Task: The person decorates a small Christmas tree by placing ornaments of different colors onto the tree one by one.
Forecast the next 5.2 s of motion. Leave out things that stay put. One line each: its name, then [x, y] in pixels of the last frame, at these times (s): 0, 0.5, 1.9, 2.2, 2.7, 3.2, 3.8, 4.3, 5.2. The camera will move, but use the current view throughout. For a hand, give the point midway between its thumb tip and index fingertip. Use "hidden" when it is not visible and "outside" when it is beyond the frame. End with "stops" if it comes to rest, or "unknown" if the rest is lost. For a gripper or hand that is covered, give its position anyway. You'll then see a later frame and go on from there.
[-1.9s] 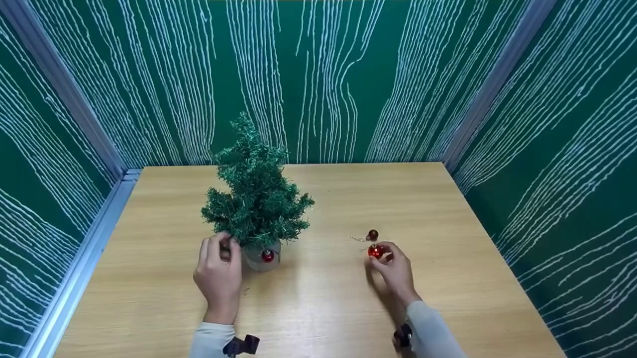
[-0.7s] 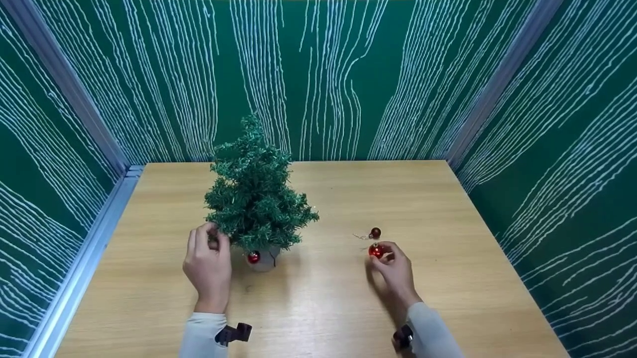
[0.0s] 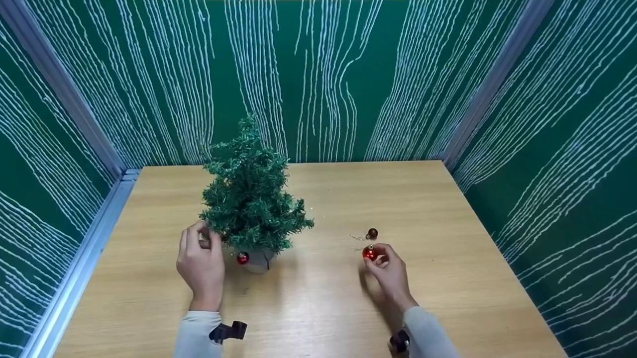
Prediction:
large shiny red ball ornament: [370, 254] [365, 251] [356, 255] [354, 258] [348, 260] [343, 259] [336, 259] [332, 260] [323, 260]
left hand: [222, 226] [222, 226] [219, 223] [219, 224] [220, 227] [218, 229] [230, 232] [260, 236] [300, 242]
right hand: [380, 252] [376, 250] [368, 254] [365, 256] [359, 259] [355, 257] [348, 258] [343, 258] [333, 258]

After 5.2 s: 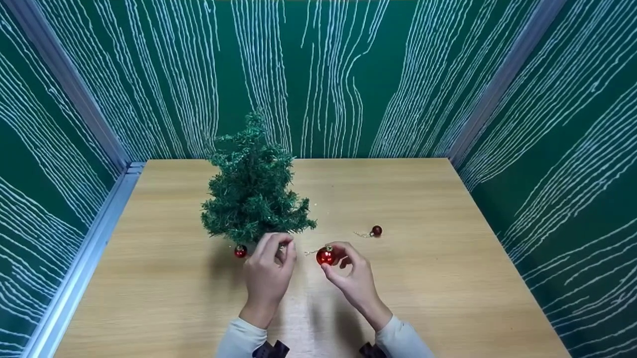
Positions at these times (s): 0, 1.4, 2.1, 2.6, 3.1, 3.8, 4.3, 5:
large shiny red ball ornament: [326, 257] [322, 260] [315, 265] [309, 268] [305, 270] [295, 263] [291, 262] [287, 257]
left hand: [304, 238] [324, 250] [317, 247] [318, 247] [315, 248] [307, 244] [300, 242] [291, 237]
right hand: [337, 255] [333, 257] [325, 263] [318, 266] [312, 266] [306, 248] [302, 246] [298, 240]

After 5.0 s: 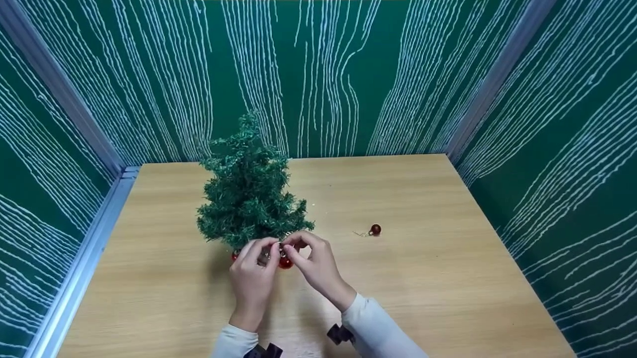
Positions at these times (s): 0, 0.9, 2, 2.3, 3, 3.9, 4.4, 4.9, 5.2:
left hand: [289, 240] [288, 240] [288, 243] [286, 243] [262, 238] [260, 231] stops
right hand: [296, 243] [297, 242] [299, 246] [305, 246] [325, 241] [375, 220] [387, 221] [391, 224] [391, 226]

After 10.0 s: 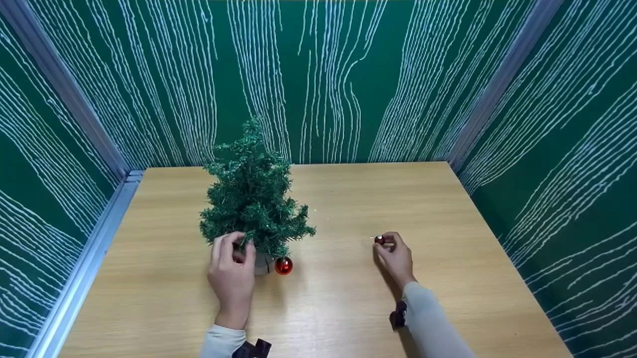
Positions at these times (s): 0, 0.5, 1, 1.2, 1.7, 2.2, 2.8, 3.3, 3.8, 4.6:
left hand: [260, 237] [258, 236] [254, 234] [253, 234] [252, 234] [249, 233] [242, 233] stops

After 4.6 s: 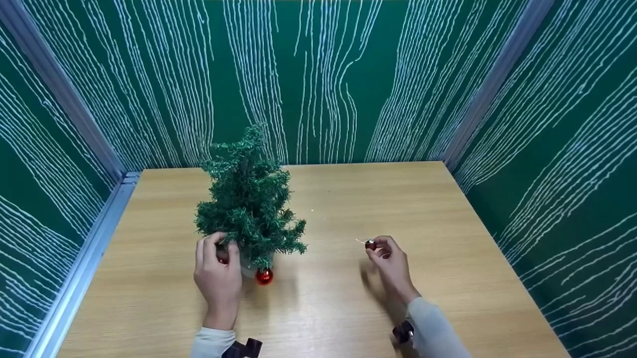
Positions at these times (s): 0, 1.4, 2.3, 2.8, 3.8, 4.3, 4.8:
small dark red ball ornament: [370, 246] [363, 249] [358, 253] [355, 252] [344, 252] [340, 249] [335, 250]
left hand: [241, 236] [242, 237] [242, 238] [243, 238] [243, 239] [263, 240] [288, 242]
right hand: [382, 245] [374, 248] [369, 252] [366, 252] [355, 251] [351, 249] [346, 249]

